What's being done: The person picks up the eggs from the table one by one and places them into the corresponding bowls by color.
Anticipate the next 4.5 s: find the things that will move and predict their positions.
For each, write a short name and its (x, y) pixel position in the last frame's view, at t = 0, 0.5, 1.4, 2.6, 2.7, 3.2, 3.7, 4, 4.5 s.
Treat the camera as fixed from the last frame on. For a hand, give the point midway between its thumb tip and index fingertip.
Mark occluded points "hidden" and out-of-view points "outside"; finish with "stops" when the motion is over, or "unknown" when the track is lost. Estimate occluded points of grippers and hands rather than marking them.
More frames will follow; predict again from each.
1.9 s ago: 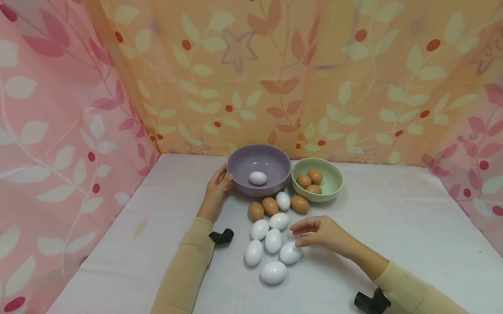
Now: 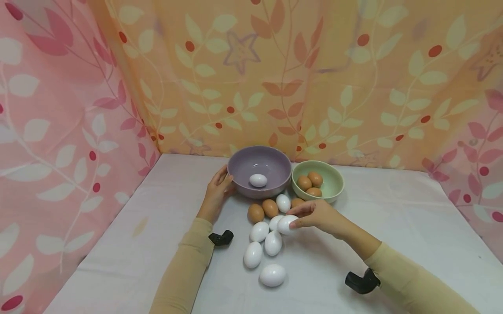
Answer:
white egg: (288, 225) (278, 205) (271, 179) (266, 162) (266, 162) (264, 165) (262, 172) (262, 176) (262, 177)
right hand: (288, 222) (278, 202) (270, 175) (265, 159) (265, 159) (262, 162) (260, 170) (259, 174) (259, 175)

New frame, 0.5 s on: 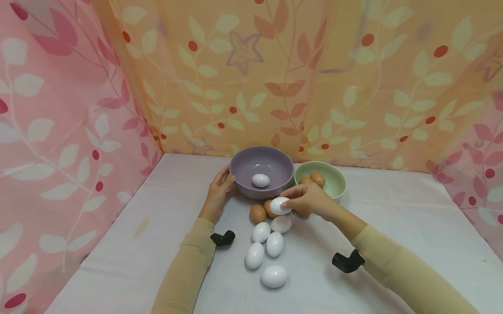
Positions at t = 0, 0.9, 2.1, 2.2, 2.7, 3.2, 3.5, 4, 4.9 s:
white egg: (281, 206) (273, 179) (268, 163) (268, 163) (266, 165) (264, 173) (264, 176) stops
right hand: (280, 202) (272, 175) (267, 159) (267, 159) (265, 163) (262, 170) (261, 174) (261, 175) (263, 169)

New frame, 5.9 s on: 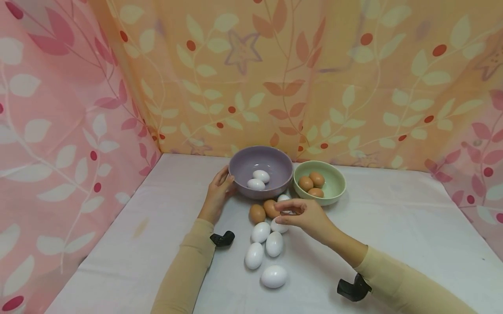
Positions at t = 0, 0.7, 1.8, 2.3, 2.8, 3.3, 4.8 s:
white egg: (273, 277) (273, 277) (273, 277) (274, 277) (273, 273) (271, 242) (268, 178)
right hand: (275, 215) (275, 250) (275, 272) (274, 277) (273, 273) (270, 241) (269, 175)

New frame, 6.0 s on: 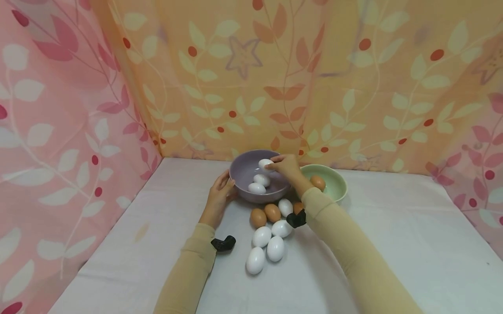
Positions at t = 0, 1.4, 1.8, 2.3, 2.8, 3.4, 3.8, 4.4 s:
white egg: (266, 165) (265, 175) stops
right hand: (267, 163) (266, 174) (265, 174) (265, 171) (268, 195) (275, 220) (276, 227) (275, 239)

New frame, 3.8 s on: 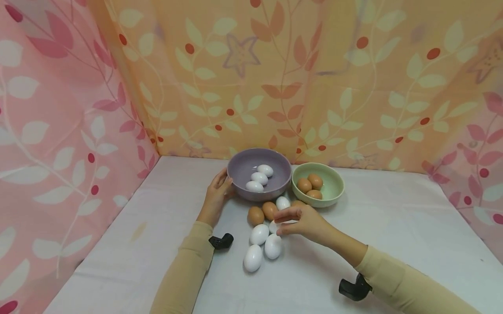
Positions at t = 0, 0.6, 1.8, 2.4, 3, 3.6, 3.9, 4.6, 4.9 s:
white egg: (273, 246) (273, 246) (273, 241) (272, 188) (269, 179) (264, 182) (261, 183) stops
right hand: (274, 225) (272, 237) (271, 240) (269, 186) (266, 176) (262, 178) (259, 181) (259, 185) (259, 186)

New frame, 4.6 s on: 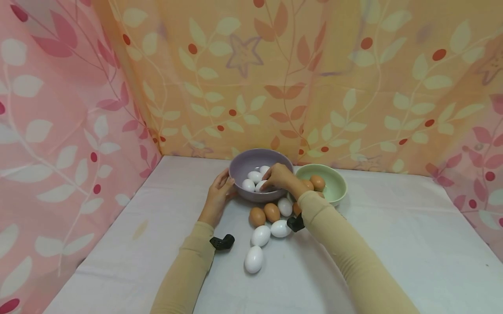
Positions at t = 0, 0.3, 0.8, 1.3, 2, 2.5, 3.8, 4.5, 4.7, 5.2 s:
white egg: (281, 229) (281, 229) (281, 229) (281, 229) (281, 229) (281, 229) (280, 219) (266, 185) (263, 184) (258, 185)
right hand: (261, 186) (261, 186) (269, 176) (282, 197) (286, 217) (284, 224) (280, 217) (266, 183) (262, 182) (256, 184)

